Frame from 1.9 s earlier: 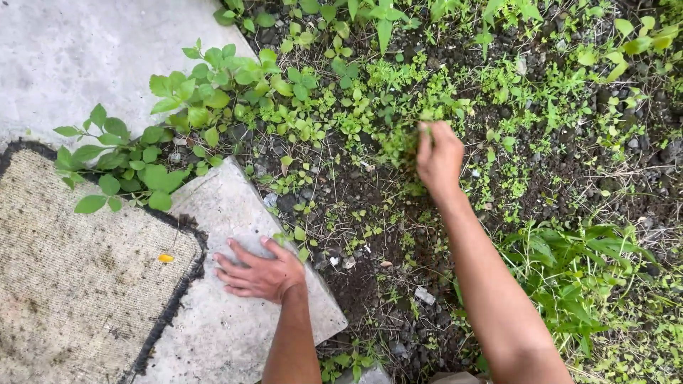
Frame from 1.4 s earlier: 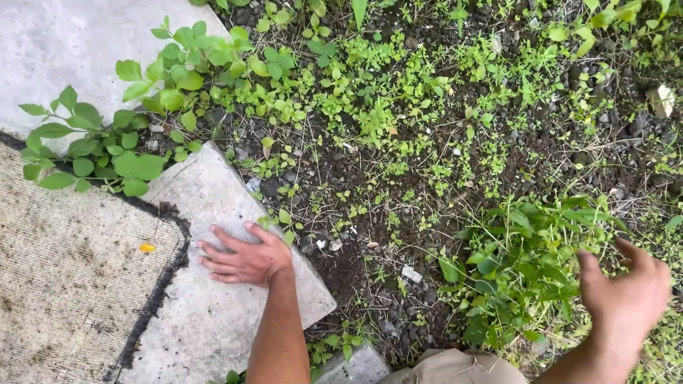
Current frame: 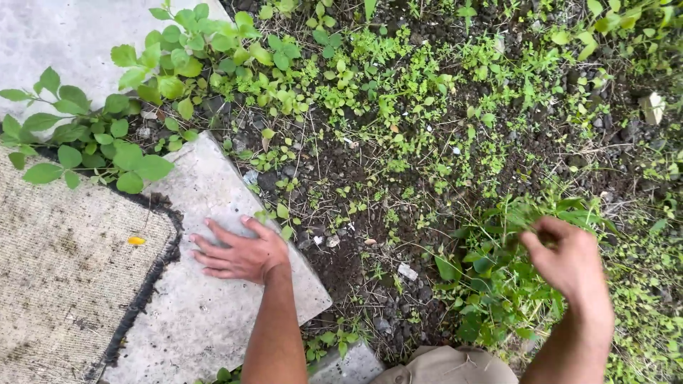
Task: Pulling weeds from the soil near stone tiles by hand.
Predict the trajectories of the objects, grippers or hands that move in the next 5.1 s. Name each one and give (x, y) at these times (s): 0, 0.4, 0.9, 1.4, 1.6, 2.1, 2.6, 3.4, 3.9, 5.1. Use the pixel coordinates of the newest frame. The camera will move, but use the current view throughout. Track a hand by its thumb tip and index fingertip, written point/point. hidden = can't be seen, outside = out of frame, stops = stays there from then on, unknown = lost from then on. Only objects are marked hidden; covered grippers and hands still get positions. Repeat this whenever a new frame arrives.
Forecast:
small green weed sprig: hidden (435, 80) (435, 73) (546, 184) (579, 232) hidden hidden hidden hidden hidden
small green weed sprig: hidden hidden hidden hidden hidden (391, 104) (422, 102) hidden hidden hidden
right hand: (522, 234)/(523, 234) (467, 156)/(476, 143) (437, 92)/(437, 90) (536, 196)/(539, 193) (554, 242)/(583, 217) (386, 112)/(393, 104) (412, 109)/(413, 112) (384, 150)/(391, 140) (356, 89)/(358, 88) (389, 161)/(395, 147)

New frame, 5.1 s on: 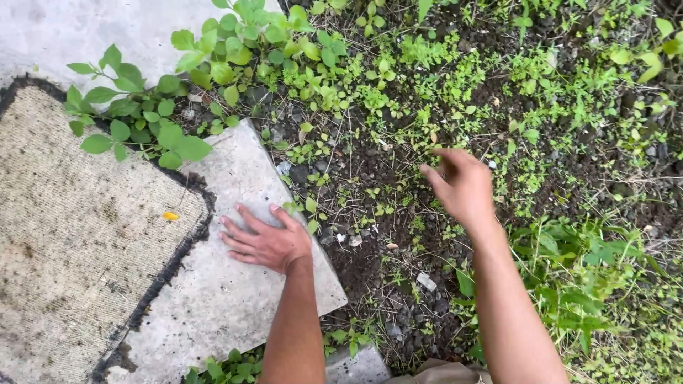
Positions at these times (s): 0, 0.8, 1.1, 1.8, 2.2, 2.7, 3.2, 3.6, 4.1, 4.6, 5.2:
small green weed sprig: hidden hidden hidden (379, 96) (455, 146) hidden hidden hidden hidden hidden hidden
tall long-stemmed weed with pointed leaves: (425, 6) (425, 6) (425, 6) (425, 6) (425, 6) (425, 6) outside outside outside hidden hidden
right hand: (423, 167)/(432, 154) (496, 213)/(500, 220) (541, 261)/(565, 253) (373, 112)/(379, 107) (440, 146)/(445, 145) (544, 245)/(558, 222) (393, 7)/(399, 8) (419, 8)/(405, 26) (602, 218)/(579, 212) (586, 241)/(599, 226) (474, 4)/(494, 11)

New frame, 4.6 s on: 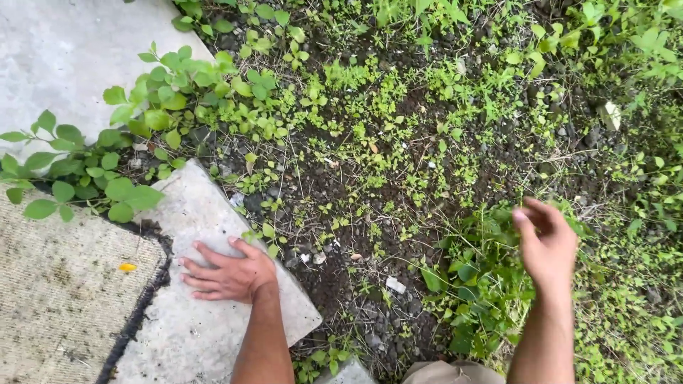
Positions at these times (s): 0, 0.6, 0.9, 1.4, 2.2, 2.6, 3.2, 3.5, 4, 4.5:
bushy weed with pointed leaves: (432, 9) outside (422, 14) (496, 49) (522, 239) hidden hidden hidden hidden hidden
small green weed tuft: hidden hidden hidden hidden (488, 92) (477, 95) (492, 123) (559, 251) hidden hidden
small green weed sprig: hidden hidden hidden hidden hidden hidden hidden hidden (453, 144) (508, 170)
right hand: (517, 215)/(526, 200) (384, 30)/(404, 34) (401, 39)/(394, 38) (463, 79)/(458, 77) (551, 223)/(560, 205) (459, 102)/(481, 113) (496, 125)/(487, 133) (564, 264)/(566, 256) (447, 153)/(454, 155) (499, 184)/(495, 190)

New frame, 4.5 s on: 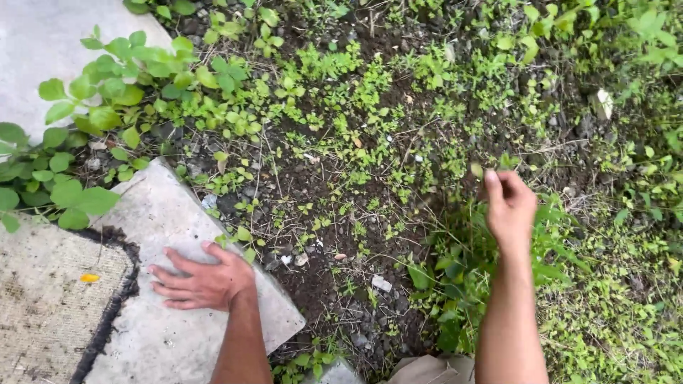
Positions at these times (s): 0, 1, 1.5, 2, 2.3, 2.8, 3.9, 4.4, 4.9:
small green weed sprig: hidden (446, 106) (498, 153) hidden hidden hidden hidden hidden hidden
leafy weed stalk: hidden hidden hidden hidden hidden hidden (492, 17) (576, 86) hidden
right hand: (486, 181)/(482, 186) (430, 106)/(445, 117) (478, 160)/(472, 171) (492, 253)/(508, 260) (383, 169)/(399, 174) (407, 160)/(405, 179) (507, 30)/(493, 41) (576, 121)/(565, 116) (511, 222)/(525, 206)

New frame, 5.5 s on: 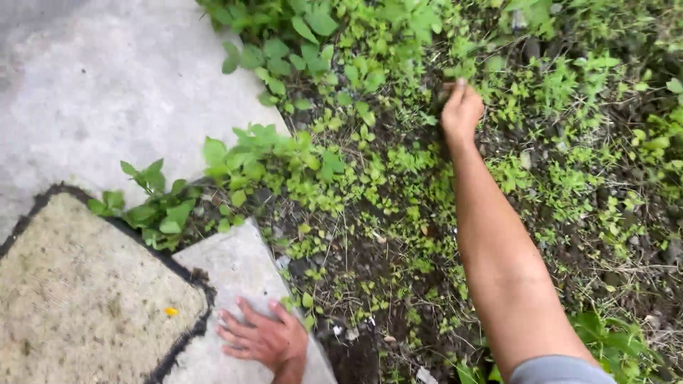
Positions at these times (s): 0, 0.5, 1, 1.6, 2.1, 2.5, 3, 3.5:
tall leafy weed bunch: (461, 62) (546, 159) (586, 361) hidden hidden hidden hidden hidden
thin pale green weed: hidden hidden hidden hidden (532, 165) (584, 366) hidden hidden
left hand: (270, 300)/(234, 300) (267, 299)/(230, 298) (264, 299)/(227, 297) (266, 293)/(229, 295) (264, 295)/(228, 296) (263, 299)/(227, 296) (261, 302)/(224, 292) (216, 339)/(189, 325)
right hand: (458, 84)/(445, 88) (549, 161)/(526, 175) outside (519, 179)/(539, 172) (523, 175)/(527, 183) outside outside (359, 323)/(364, 309)

